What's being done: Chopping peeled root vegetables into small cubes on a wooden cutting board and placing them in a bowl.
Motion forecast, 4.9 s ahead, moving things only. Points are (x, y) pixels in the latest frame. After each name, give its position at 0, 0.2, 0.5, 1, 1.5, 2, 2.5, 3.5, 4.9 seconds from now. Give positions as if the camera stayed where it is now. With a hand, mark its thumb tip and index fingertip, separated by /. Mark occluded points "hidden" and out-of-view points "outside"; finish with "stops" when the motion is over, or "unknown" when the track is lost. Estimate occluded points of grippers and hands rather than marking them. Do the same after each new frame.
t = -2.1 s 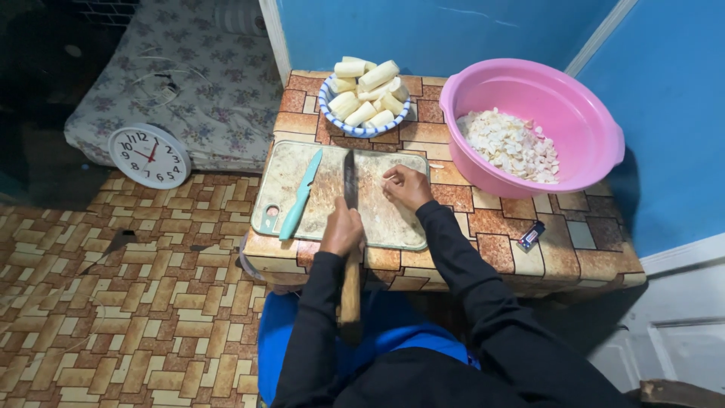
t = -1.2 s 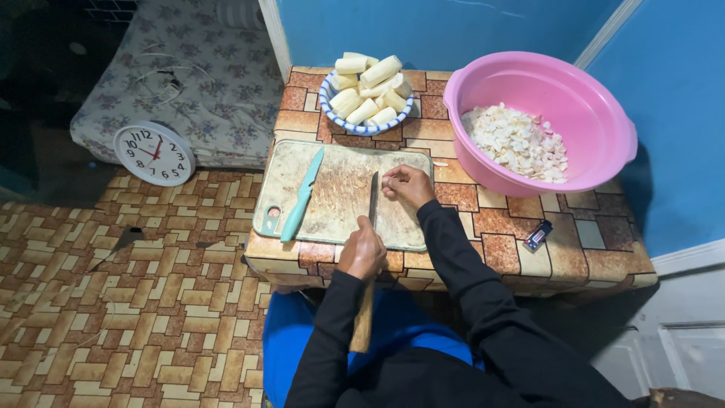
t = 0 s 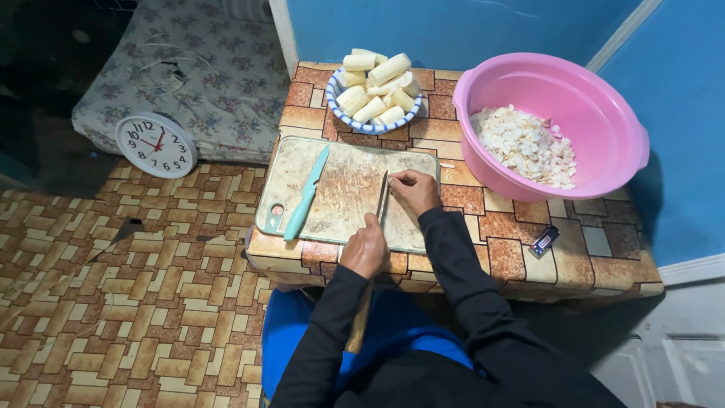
left hand: (381, 246)/(374, 232) (381, 246)/(375, 232) (379, 245)/(374, 232) (383, 229)/(379, 221) (376, 241)/(372, 228) (380, 238)/(375, 227) (382, 221)/(381, 217) (381, 250)/(373, 236) (385, 249)/(377, 236)

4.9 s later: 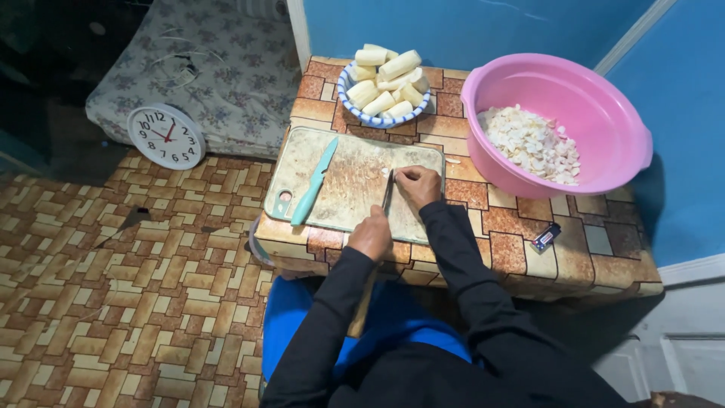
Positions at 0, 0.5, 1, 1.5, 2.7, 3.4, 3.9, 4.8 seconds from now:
large knife with wooden handle: (377, 247) (375, 244) (380, 241) (377, 247) (372, 242) (380, 233) (379, 236) (374, 242)
left hand: (388, 236)/(381, 224) (388, 238)/(381, 225) (394, 234)/(386, 220) (388, 238)/(380, 225) (382, 233)/(377, 220) (390, 210)/(387, 204) (387, 215)/(384, 213) (382, 225)/(380, 219)

